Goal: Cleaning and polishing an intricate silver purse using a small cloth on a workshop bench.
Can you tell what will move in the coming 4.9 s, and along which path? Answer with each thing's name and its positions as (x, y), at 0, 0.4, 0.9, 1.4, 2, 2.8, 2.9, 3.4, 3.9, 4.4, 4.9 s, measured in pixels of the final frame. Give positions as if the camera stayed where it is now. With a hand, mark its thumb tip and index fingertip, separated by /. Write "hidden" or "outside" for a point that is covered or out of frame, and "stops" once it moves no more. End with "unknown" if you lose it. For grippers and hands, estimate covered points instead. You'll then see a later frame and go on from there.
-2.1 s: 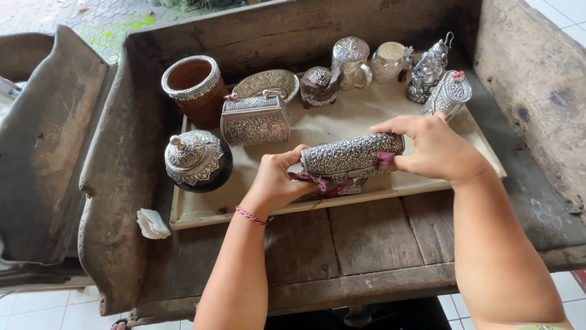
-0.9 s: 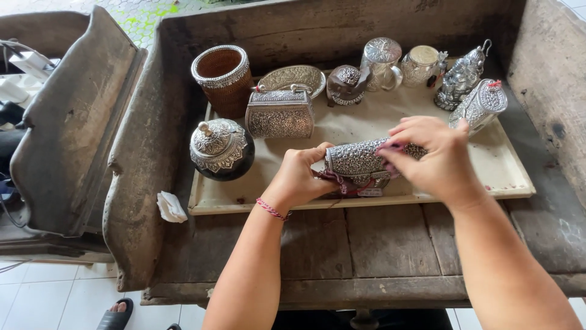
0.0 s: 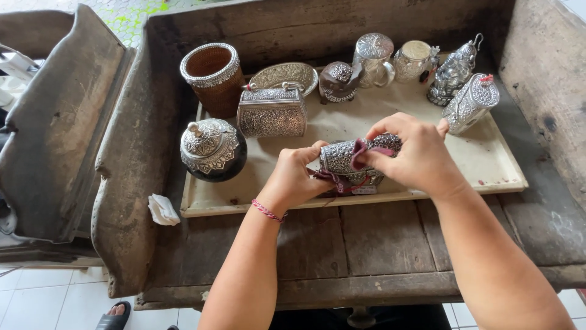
ornate silver box purse: (357, 158) (359, 158) (372, 160) (364, 157) (344, 153) (348, 159) (352, 160) (349, 158) stops
small maroon polishing cloth: (361, 154) (370, 149) (413, 126) (392, 138) (373, 159) (355, 162) (368, 164) (338, 151) (338, 140) (331, 152) (342, 162)
left hand: (340, 183)/(334, 148) (342, 182)/(335, 146) (336, 184)/(339, 146) (330, 169)/(325, 124) (318, 140)/(270, 129) (330, 146)/(313, 124) (328, 146)/(313, 124) (342, 157)/(319, 123) (360, 188)/(326, 121) (354, 183)/(328, 122) (351, 180)/(327, 122)
right hand: (360, 154)/(369, 141) (370, 148)/(371, 144) (410, 131)/(414, 126) (389, 148)/(386, 144) (363, 160)/(370, 158) (356, 169)/(355, 136) (367, 169)/(360, 140) (338, 156)/(342, 134) (334, 147)/(348, 133) (330, 156)/(337, 128) (344, 166)/(342, 131)

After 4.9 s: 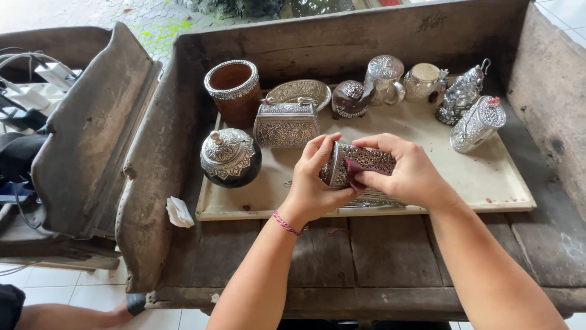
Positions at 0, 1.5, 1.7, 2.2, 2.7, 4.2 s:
ornate silver box purse: (361, 167) (357, 170) (358, 169) (361, 174) (369, 177) (367, 173)
small maroon polishing cloth: (353, 173) (360, 167) (363, 165) (363, 164) (359, 160) (388, 169)
right hand: (355, 178)/(354, 145) (360, 175)/(360, 166) (354, 174)/(369, 151) (352, 169)/(365, 147) (350, 163)/(363, 148) (378, 173)/(387, 149)

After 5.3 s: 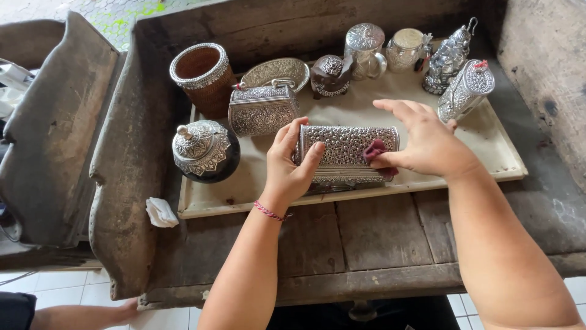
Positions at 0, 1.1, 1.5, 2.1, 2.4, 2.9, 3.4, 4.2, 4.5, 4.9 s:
small maroon polishing cloth: (378, 157) (382, 156) (379, 150) (393, 143) (365, 139) (371, 142) (371, 141) (390, 160) (401, 145) (390, 160)
left hand: (322, 148)/(306, 120) (321, 143)/(306, 120) (323, 145)/(307, 119) (328, 154)/(314, 122) (333, 155)/(318, 122) (330, 152)/(315, 120) (331, 154)/(316, 122) (322, 150)/(308, 123) stops
right hand: (373, 162)/(376, 105) (374, 164)/(376, 105) (368, 156)/(378, 96) (381, 145)/(395, 89) (356, 141)/(370, 88) (362, 149)/(365, 112) (364, 143)/(367, 114) (383, 171)/(378, 132) (396, 150)/(380, 122) (377, 173)/(379, 131)

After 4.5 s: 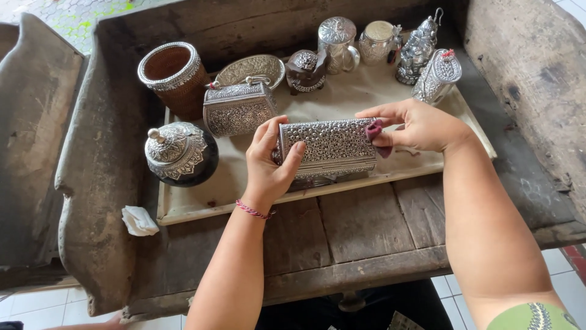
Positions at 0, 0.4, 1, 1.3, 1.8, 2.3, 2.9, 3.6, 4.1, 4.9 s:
small maroon polishing cloth: (377, 137) (368, 151) (362, 151) (327, 154) (320, 143) (318, 140) (337, 133) (296, 157) (305, 152) (308, 147)
left hand: (302, 147)/(287, 119) (303, 146)/(288, 119) (305, 145)/(287, 116) (310, 146)/(287, 115) (331, 173)/(292, 116) stops
right hand: (373, 142)/(356, 115) (356, 165)/(356, 123) (362, 156)/(353, 109) (319, 159)/(323, 102) (310, 151)/(325, 89) (305, 144)/(320, 84) (331, 135)/(337, 120) (298, 152)/(306, 133) (289, 159)/(293, 124) (293, 153)/(299, 122)

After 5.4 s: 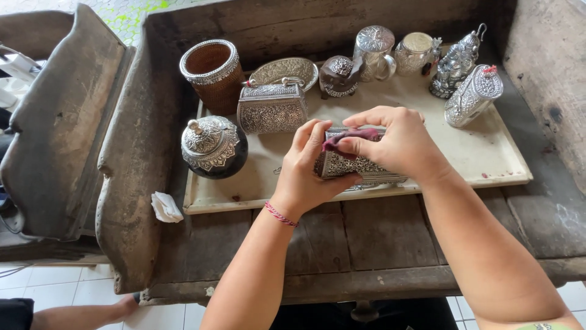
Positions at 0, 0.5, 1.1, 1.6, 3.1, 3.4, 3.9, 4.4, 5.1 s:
ornate silver box purse: (361, 159) (357, 151) (352, 150) (353, 151) (360, 158) (365, 157) (365, 148) (376, 162) (376, 157)
small maroon polishing cloth: (351, 138) (358, 158) (354, 160) (358, 162) (383, 137) (392, 137) (403, 133) (388, 149) (411, 143)
left hand: (359, 178)/(330, 125) (356, 180)/(322, 121) (335, 146)/(317, 121) (337, 148)/(320, 123) (342, 155)/(323, 126) (345, 155)/(326, 126) (356, 171)/(325, 119) (360, 187)/(354, 145) (359, 186)/(347, 143)
right hand: (337, 147)/(342, 128) (347, 165)/(353, 122) (341, 170)/(344, 113) (348, 171)/(354, 112) (379, 139)/(385, 130) (388, 140)/(394, 135) (398, 137)/(404, 120) (386, 156)/(392, 102) (412, 147)/(413, 98)

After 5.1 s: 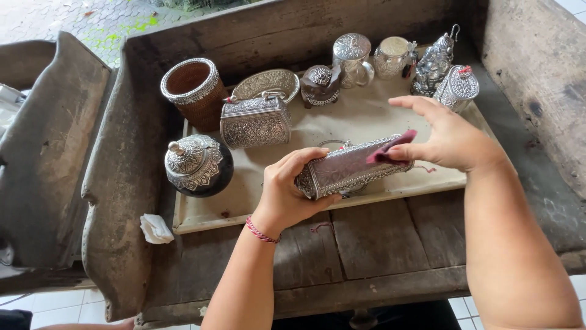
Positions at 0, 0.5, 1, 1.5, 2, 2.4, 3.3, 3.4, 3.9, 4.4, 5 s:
ornate silver box purse: (355, 166) (348, 163) (347, 160) (343, 160) (341, 152) (336, 158) (340, 155) (340, 155) (337, 152) (336, 156) (323, 160)
small maroon polishing cloth: (391, 148) (380, 150) (363, 152) (378, 146) (384, 151) (328, 167) (385, 136) (368, 145) (384, 134) (373, 151) (342, 156)
oval silver purse with red tag: (457, 88) (457, 88) (457, 88) (457, 88) (457, 88) (457, 88) (457, 88) (457, 88) (445, 89) (444, 101) (444, 101)
left hand: (341, 195)/(325, 154) (339, 191)/(319, 151) (339, 189)/(317, 149) (334, 189)/(315, 149) (329, 182)/(308, 144) (329, 181)/(310, 146) (327, 184)/(309, 144) (328, 183)/(310, 143) (324, 179)/(302, 141) stops
right hand: (390, 153)/(390, 104) (376, 160)/(375, 108) (358, 165)/(362, 108) (375, 153)/(382, 111) (372, 158)/(381, 107) (319, 176)/(322, 148) (381, 140)/(383, 118) (355, 159)/(356, 127) (374, 141)/(380, 119) (356, 163)/(357, 128) (326, 171)/(330, 134)

